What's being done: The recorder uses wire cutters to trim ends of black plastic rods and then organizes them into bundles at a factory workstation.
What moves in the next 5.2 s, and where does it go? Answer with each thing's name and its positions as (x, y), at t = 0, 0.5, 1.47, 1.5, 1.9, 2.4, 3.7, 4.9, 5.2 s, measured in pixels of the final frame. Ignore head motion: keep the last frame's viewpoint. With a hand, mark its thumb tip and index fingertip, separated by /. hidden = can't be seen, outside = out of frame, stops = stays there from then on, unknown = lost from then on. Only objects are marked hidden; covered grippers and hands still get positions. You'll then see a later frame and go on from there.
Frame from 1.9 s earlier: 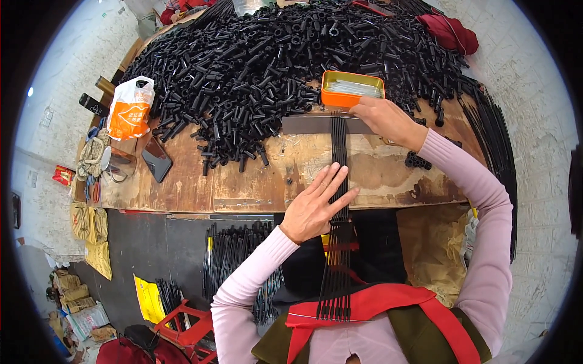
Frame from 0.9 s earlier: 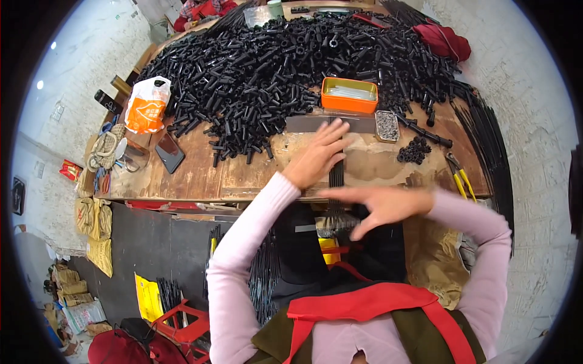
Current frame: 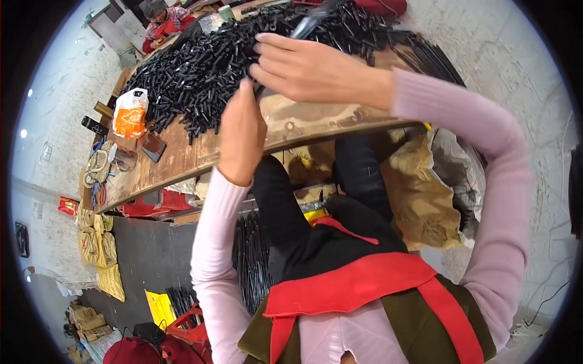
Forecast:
bundle of thin black rods: (291, 41) (314, 124) (306, 153) (306, 153) (305, 154) (305, 153) (299, 178) (315, 226) (314, 227)
left hand: (256, 101)/(256, 97) (326, 162)/(326, 148) (283, 162)/(279, 152) (285, 164)/(281, 152) (268, 152)/(281, 144) (253, 115)/(256, 114) (293, 153)/(298, 143) (304, 168)/(308, 160) (300, 167)/(304, 159)
right hand: (278, 78)/(263, 62) (310, 106)/(304, 123) (305, 162)/(301, 173) (305, 162)/(301, 173) (303, 161)/(300, 171) (304, 162)/(301, 172) (291, 88)/(256, 117) (274, 108)/(273, 105) (280, 101)/(279, 97)

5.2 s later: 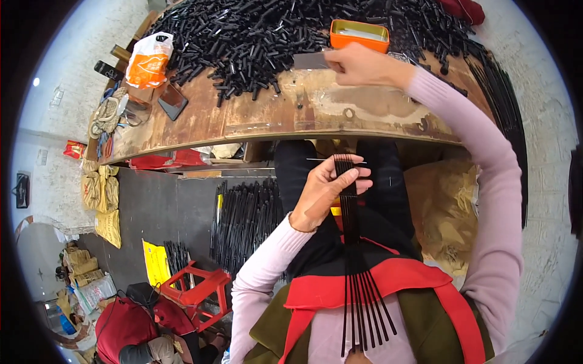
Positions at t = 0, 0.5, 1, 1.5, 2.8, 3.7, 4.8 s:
bundle of thin black rods: (353, 241) (357, 243) (357, 244) (356, 244) (354, 240) (357, 234) (372, 214)
thin silver wire: hidden (368, 162) (366, 163) (365, 163) (363, 157) (358, 159) (363, 142)
thin silver wire: (335, 161) (340, 161) (339, 162) (338, 162) (342, 161) (352, 164) (359, 149)
left hand: (356, 171)/(359, 159) (362, 173)/(366, 161) (362, 174)/(364, 164) (362, 174)/(363, 164) (362, 173)/(366, 161) (368, 181)/(370, 160) (227, 99)/(230, 89)
right hand: (344, 81)/(343, 75) (396, 172)/(370, 158) (391, 173)/(370, 158) (386, 169)/(371, 159) (393, 166)/(383, 153) (354, 203)/(352, 196) (365, 182)/(361, 180)

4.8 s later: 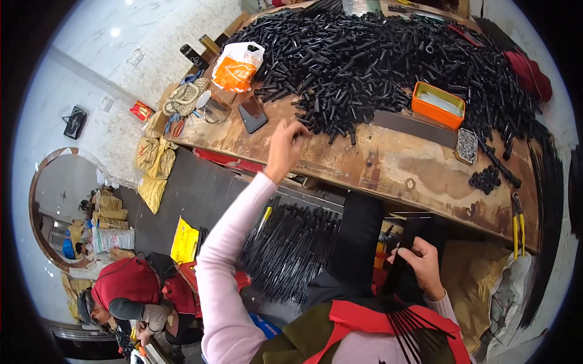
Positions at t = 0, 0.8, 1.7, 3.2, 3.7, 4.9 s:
bundle of thin black rods: (397, 280) (385, 290) (378, 304) stops
black plastic sleeve: hidden (362, 176) (363, 224) (371, 223) stops
black plastic stepped cap: hidden (346, 186) (340, 224) (351, 222) (341, 233) (346, 237)
thin silver wire: (412, 213) (401, 214) (392, 225) (397, 223) (395, 224) (387, 228)
thin silver wire: (406, 218) (393, 220) (389, 231) (395, 228) (393, 230) (391, 233)
left hand: (301, 135)/(307, 127) (370, 184)/(367, 183) (362, 220)/(368, 216) (370, 222)/(369, 218) (367, 232)/(372, 223) (369, 235)/(375, 220)
right hand: (401, 250)/(399, 247) (389, 255)/(386, 249) (381, 263)/(379, 257) (380, 262)/(381, 258) (377, 263)/(378, 256) (380, 255)/(379, 250)

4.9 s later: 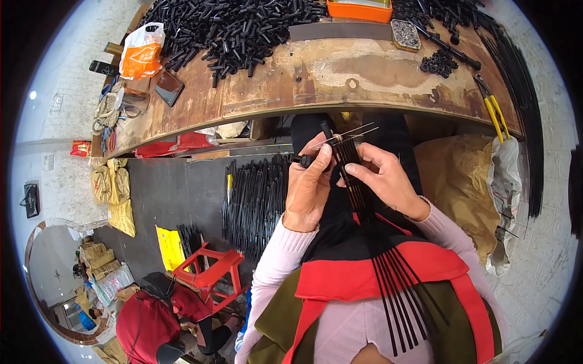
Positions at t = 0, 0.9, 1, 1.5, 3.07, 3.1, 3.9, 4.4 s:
bundle of thin black rods: (368, 223) (368, 224) (368, 223) (371, 224) (368, 221) (367, 221) (368, 215) (317, 177)
black plastic sleeve: (329, 135) (331, 142) (332, 138) (342, 150) hidden hidden hidden (324, 151)
black plastic stepped cap: (301, 160) (307, 166) (305, 161) (327, 119) (319, 116) (318, 116) (321, 118) (299, 115)
thin silver wire: (351, 139) (349, 141) (350, 138) (351, 139) (349, 135) (348, 135) (353, 134) (339, 132)
left hand: (326, 148)/(327, 131) (326, 155)/(337, 140) (315, 147)/(326, 129) (326, 126)/(344, 111) (334, 150)/(297, 109) (333, 149)/(296, 108) (331, 154)/(327, 130) (315, 144)/(312, 126)
right hand: (348, 167)/(346, 163) (351, 171)/(340, 163) (349, 172)/(337, 159) (353, 168)/(339, 150) (349, 164)/(336, 147) (349, 165)/(336, 147) (348, 168)/(333, 150) (335, 164)/(333, 151)

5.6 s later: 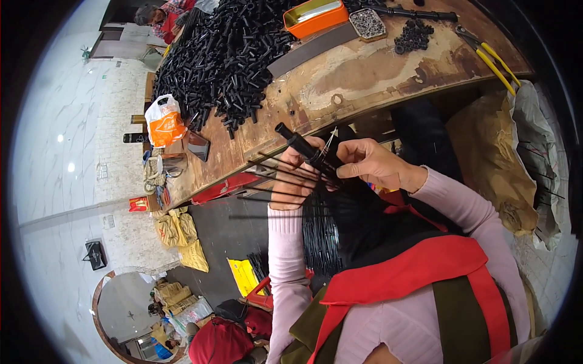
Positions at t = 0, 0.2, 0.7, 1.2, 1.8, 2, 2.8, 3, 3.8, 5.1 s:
bundle of thin black rods: (319, 182) (323, 181) (327, 189) (333, 185) (315, 177) (316, 176) (315, 181) (315, 181) (313, 181) (321, 178)
black plastic sleeve: (330, 171) (333, 170) (335, 174) (337, 157) hidden hidden hidden hidden hidden hidden
black plastic stepped cap: (296, 142) (300, 139) (303, 143) (307, 117) (297, 121) (293, 121) (296, 127) (294, 128) (283, 132) (296, 136)
thin silver wire: (329, 142) (332, 140) (332, 143) (336, 126) (326, 131) (322, 124) (321, 131) (320, 130) (315, 136) (325, 139)
thin silver wire: (332, 143) (335, 141) (335, 144) (340, 128) hidden hidden hidden hidden hidden hidden
left hand: (306, 157)/(315, 143) (305, 152)/(318, 139) (315, 162)/(320, 143) (309, 142)/(317, 130) (324, 154)/(311, 146) (319, 151)/(309, 143) (320, 154)/(312, 145) (318, 156)/(312, 145) (322, 150)/(313, 141) (335, 156)/(329, 146)
right hand: (339, 175)/(337, 166) (341, 172)/(342, 164) (341, 171)/(347, 167) (341, 162)/(347, 161) (334, 157)/(335, 148) (331, 152)/(328, 144) (330, 163)/(326, 153) (329, 161)/(324, 152) (330, 160)/(328, 153) (338, 157)/(335, 150)

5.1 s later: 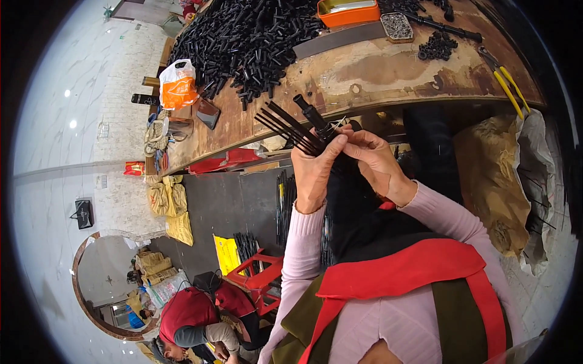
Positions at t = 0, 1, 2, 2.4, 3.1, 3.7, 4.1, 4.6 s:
bundle of thin black rods: (328, 159) (327, 169) (354, 170) (356, 173) (354, 170) (351, 164) (350, 165) (347, 170)
yellow-handled wire cutters: (506, 82) (506, 82) (420, 174) (404, 175) (411, 175) (401, 159) (407, 172) (401, 177)
black plastic stepped cap: (311, 115) (307, 135) (346, 134) (352, 135) (353, 132) (346, 124) (346, 128) (347, 134)
thin silver wire: (338, 123) hidden (371, 151) (375, 159) (376, 154) (370, 144) (369, 147) (368, 151)
left hand: (346, 139)/(341, 130) (342, 154)/(354, 155) (378, 163)/(382, 148) (376, 170)/(386, 151) (376, 167)/(387, 141) (370, 158)/(384, 135) (368, 162)/(382, 141) (365, 164)/(371, 169)
right hand: (347, 143)/(345, 136) (349, 172)/(335, 163) (429, 177)/(410, 155) (417, 176)/(395, 157) (424, 198)/(422, 174) (425, 176)/(425, 143) (420, 199)/(420, 182) (409, 180)/(414, 192)

